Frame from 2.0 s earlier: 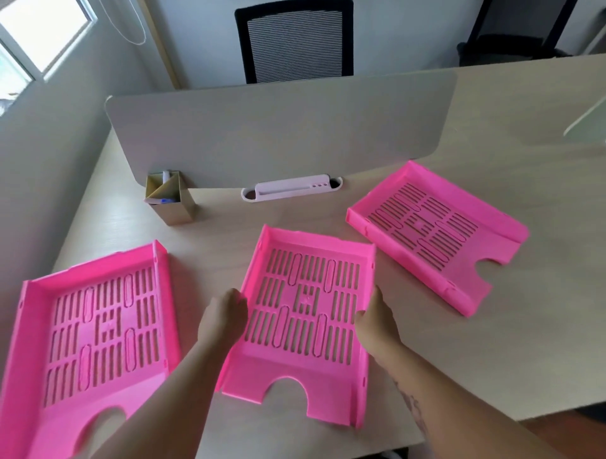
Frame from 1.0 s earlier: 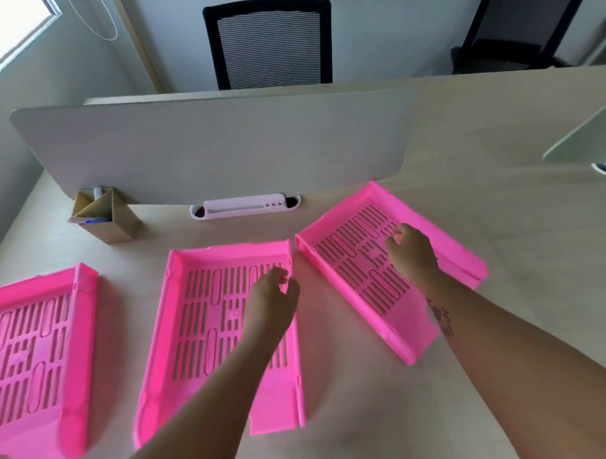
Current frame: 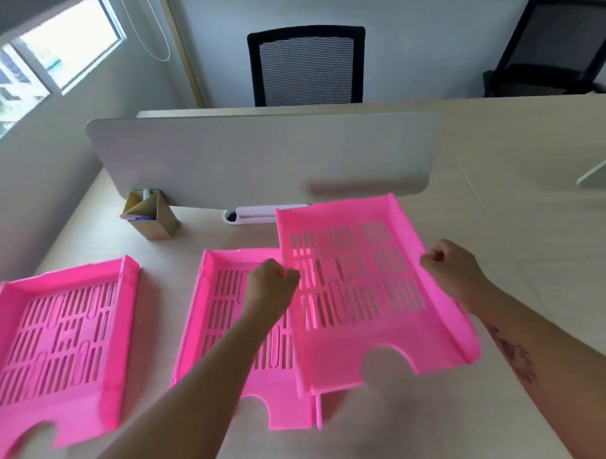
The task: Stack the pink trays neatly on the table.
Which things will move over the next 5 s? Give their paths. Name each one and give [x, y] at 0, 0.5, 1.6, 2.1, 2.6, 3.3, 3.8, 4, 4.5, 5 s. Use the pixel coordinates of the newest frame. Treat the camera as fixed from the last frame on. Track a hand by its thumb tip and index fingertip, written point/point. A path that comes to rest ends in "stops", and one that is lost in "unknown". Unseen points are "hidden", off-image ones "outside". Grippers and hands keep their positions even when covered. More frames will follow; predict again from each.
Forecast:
pink plastic letter tray: [249, 327] [249, 327] [249, 327] [249, 327] [249, 327] [249, 327] [249, 327] [249, 327] [249, 327] [277, 311]
pink plastic letter tray: [358, 287] [247, 321] [279, 301] [281, 294] stops
pink plastic letter tray: [59, 350] [59, 350] [59, 350] [59, 350] [74, 346] [127, 280] [273, 276] [280, 283] [287, 278] [288, 276]
left hand: [287, 273]/[283, 283] [175, 301]/[169, 313] [210, 307]/[227, 332] [127, 298]/[137, 315] outside outside [173, 311]/[173, 318] [188, 316]/[189, 323] [201, 304]/[202, 314] [206, 374]/[220, 351]
right hand: [424, 259]/[432, 266] [318, 310]/[317, 322] [343, 326]/[345, 322] [271, 266]/[286, 239] [93, 331]/[111, 309] [164, 270]/[170, 265] [337, 282]/[337, 288] [348, 292]/[343, 291] [355, 278]/[355, 265] [342, 356]/[344, 351]

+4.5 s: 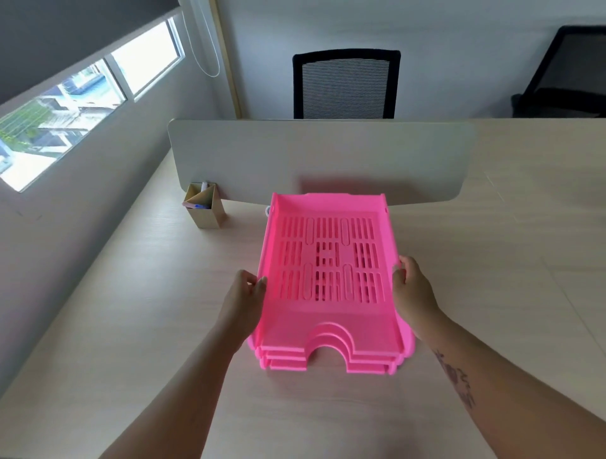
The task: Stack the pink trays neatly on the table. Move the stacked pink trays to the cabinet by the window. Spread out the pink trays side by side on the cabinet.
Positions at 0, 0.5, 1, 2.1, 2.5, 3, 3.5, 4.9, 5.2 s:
pink plastic letter tray: [328, 279] [328, 278] [326, 267] hidden hidden hidden hidden hidden hidden
pink plastic letter tray: [328, 268] [324, 268] [322, 254] hidden hidden hidden hidden hidden hidden
left hand: [262, 276]/[261, 286] [269, 333]/[271, 323] [261, 297]/[277, 300] unknown
right hand: [398, 263]/[396, 255] [386, 332]/[385, 330] [388, 302]/[381, 300] unknown

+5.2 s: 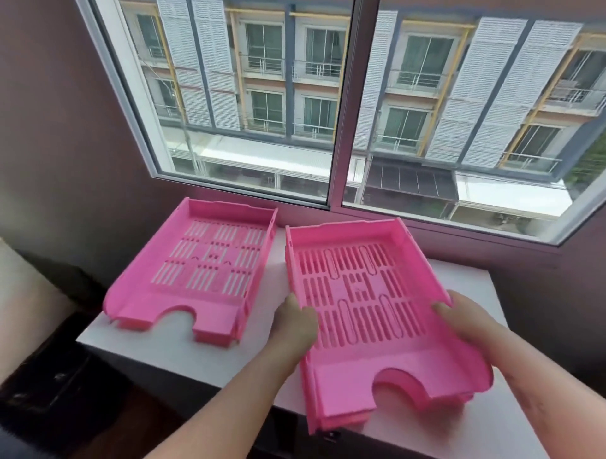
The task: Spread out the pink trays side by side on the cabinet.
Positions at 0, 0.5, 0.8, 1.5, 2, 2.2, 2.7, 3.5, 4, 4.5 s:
pink plastic letter tray: [365, 322] [326, 302] [326, 302] [337, 302] [340, 302] [338, 297] [337, 285] [330, 287] [317, 283] [313, 282]
pink plastic letter tray: [364, 304] [333, 285] [372, 284] [464, 333] [460, 337] [454, 332] [446, 314] stops
left hand: [304, 310]/[298, 293] [271, 264]/[264, 255] [305, 254]/[308, 261] [363, 334]/[347, 312] [373, 365]/[360, 331] [367, 357]/[358, 325] [366, 340]/[357, 312] [308, 318]/[299, 288] [258, 286]/[250, 268] [259, 297]/[247, 265]
right hand: [437, 305]/[436, 305] [402, 299]/[394, 298] [452, 303]/[439, 305] [578, 368]/[553, 359] [453, 404]/[451, 356] [438, 412]/[439, 354] [424, 382]/[422, 332] [406, 311]/[416, 293] [373, 319]/[390, 285] [364, 323]/[390, 299]

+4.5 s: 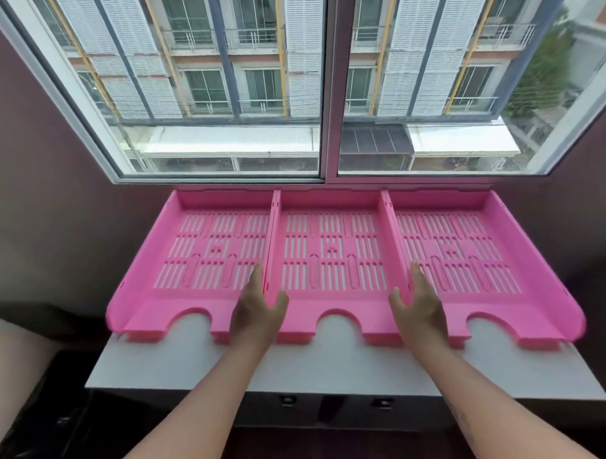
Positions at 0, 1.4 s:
left hand: [282, 289]/[258, 259] [257, 341]/[198, 311]
right hand: [395, 290]/[414, 261] [431, 345]/[485, 322]

